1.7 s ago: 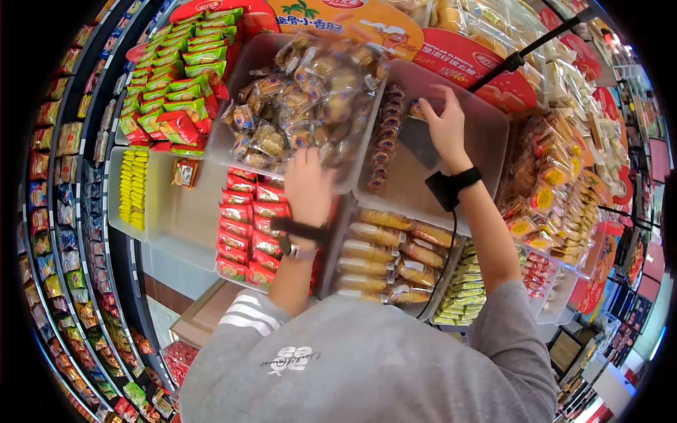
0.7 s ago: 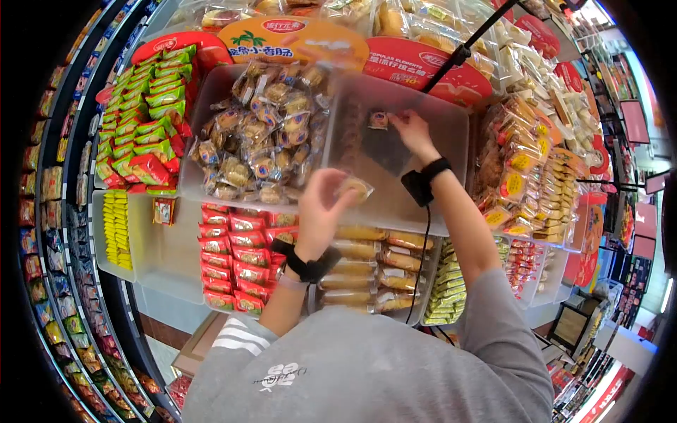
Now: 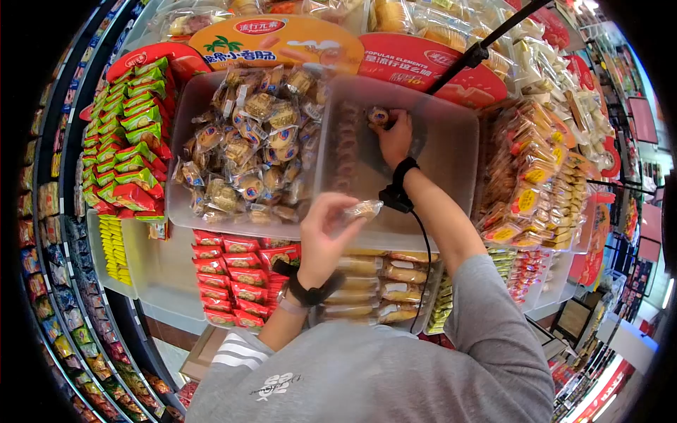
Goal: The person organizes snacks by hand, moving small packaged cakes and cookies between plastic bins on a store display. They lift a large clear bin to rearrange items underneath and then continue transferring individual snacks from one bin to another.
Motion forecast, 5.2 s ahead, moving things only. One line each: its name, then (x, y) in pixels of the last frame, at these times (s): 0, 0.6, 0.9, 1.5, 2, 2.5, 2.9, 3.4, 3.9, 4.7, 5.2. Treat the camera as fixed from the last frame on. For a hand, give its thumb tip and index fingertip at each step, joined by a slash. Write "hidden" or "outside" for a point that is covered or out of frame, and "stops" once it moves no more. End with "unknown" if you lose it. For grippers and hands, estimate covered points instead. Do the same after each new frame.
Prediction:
small clear-wrapped cake with blue label: (362, 210) (354, 204) (354, 223) (392, 274) (380, 129) (373, 130) stops
small clear-wrapped cake with blue label: hidden hidden hidden hidden hidden hidden (254, 176) (317, 188) (386, 134) (370, 143) (371, 143)
left hand: (360, 221)/(352, 199) (344, 210)/(330, 185) (343, 234)/(338, 211) (385, 272)/(382, 253) (371, 213)/(365, 204) (369, 215)/(364, 208) (255, 196)/(232, 184) (304, 218)/(289, 204) (372, 213)/(366, 195) (323, 221)/(323, 214) (252, 224)/(246, 213)
right hand: (375, 121)/(393, 113) (373, 117)/(389, 113) (422, 105)/(409, 112) (413, 263)/(412, 248) (389, 122)/(392, 120) (394, 115)/(404, 115) (341, 166)/(346, 157) (316, 240)/(318, 210) (390, 141)/(396, 135) (368, 123)/(374, 111) (291, 190)/(295, 177)

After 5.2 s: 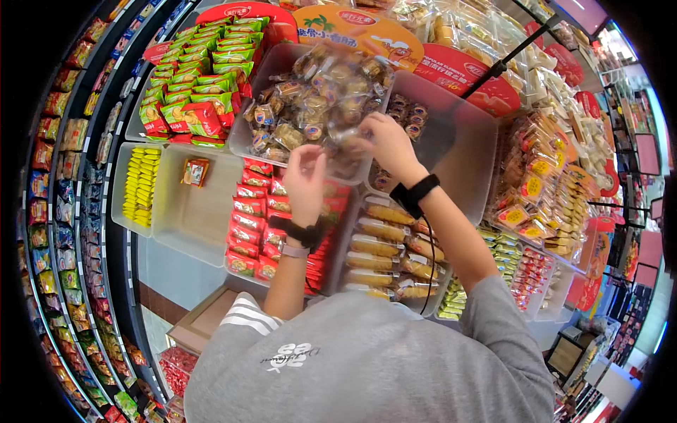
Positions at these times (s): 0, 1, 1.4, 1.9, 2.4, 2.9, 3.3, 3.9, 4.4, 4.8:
small clear-wrapped cake with blue label: (348, 135) (416, 168) (424, 149) (410, 142) stops
small clear-wrapped cake with blue label: hidden hidden hidden hidden (344, 132) (339, 138) (349, 148) (435, 146) (409, 152) (413, 168)
left hand: (322, 154)/(318, 145) (416, 178)/(411, 162) (414, 169)/(402, 156) (396, 162)/(393, 148) (310, 146)/(304, 142) (322, 154)/(326, 156) (331, 135)/(345, 140) (431, 184)/(422, 168) (419, 180)/(420, 173) (354, 168)/(351, 158)
right hand: (357, 139)/(363, 128) (425, 162)/(419, 154) (431, 152)/(429, 146) (413, 137)/(422, 135) (353, 132)/(360, 125) (347, 140)/(353, 127) (362, 152)/(357, 143) (442, 149)/(445, 138) (409, 152)/(420, 145) (358, 140)/(369, 136)

